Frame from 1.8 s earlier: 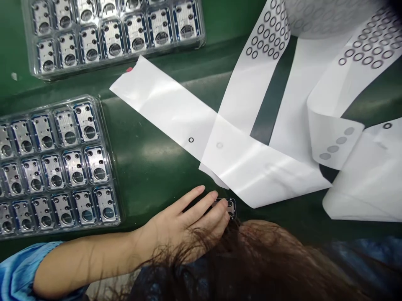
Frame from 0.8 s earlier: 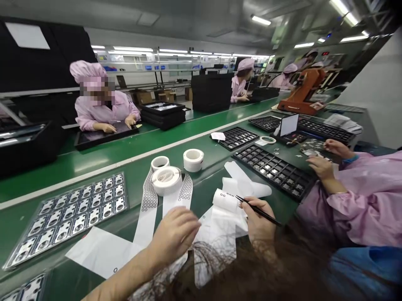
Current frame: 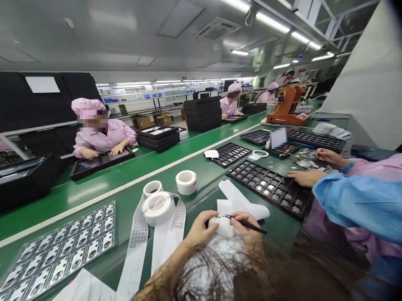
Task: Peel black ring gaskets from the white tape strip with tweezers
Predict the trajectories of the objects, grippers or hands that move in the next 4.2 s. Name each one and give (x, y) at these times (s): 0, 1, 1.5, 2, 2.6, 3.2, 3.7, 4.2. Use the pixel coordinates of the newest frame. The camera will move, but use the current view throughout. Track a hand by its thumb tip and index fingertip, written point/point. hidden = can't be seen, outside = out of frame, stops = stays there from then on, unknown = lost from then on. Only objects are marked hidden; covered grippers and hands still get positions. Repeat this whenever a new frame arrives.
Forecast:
black tweezers: (246, 224) (245, 227) (248, 223) (245, 230) (239, 232) (239, 233) (239, 232) (244, 228)
right hand: (232, 218)/(235, 221) (231, 222)/(233, 223) (239, 216)/(236, 218) (229, 226)/(233, 229) (226, 227)/(230, 232) (226, 227)/(230, 234) (227, 226)/(231, 232) (232, 221)/(237, 226)

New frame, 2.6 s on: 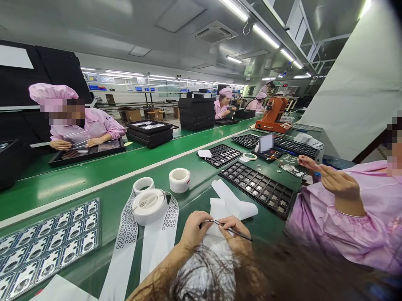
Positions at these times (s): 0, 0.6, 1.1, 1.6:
right hand: (220, 225)/(224, 231) (220, 226)/(224, 232) (221, 225)/(225, 231) (226, 220)/(231, 224)

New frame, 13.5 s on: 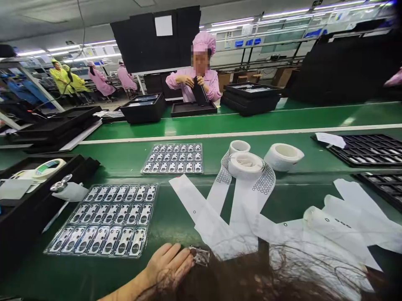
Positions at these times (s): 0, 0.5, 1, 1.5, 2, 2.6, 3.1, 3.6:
black tweezers: hidden hidden (343, 207) (291, 181) (287, 185) stops

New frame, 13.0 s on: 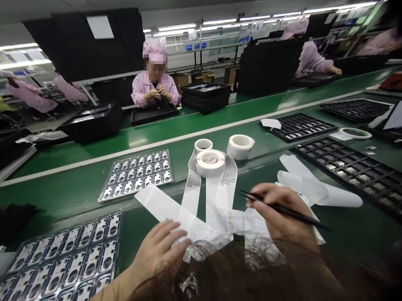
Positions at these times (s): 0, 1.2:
black tweezers: (284, 210) (204, 188)
left hand: (184, 245)/(192, 238) (190, 186)/(188, 187)
right hand: (255, 198)/(266, 202) (196, 188)/(197, 190)

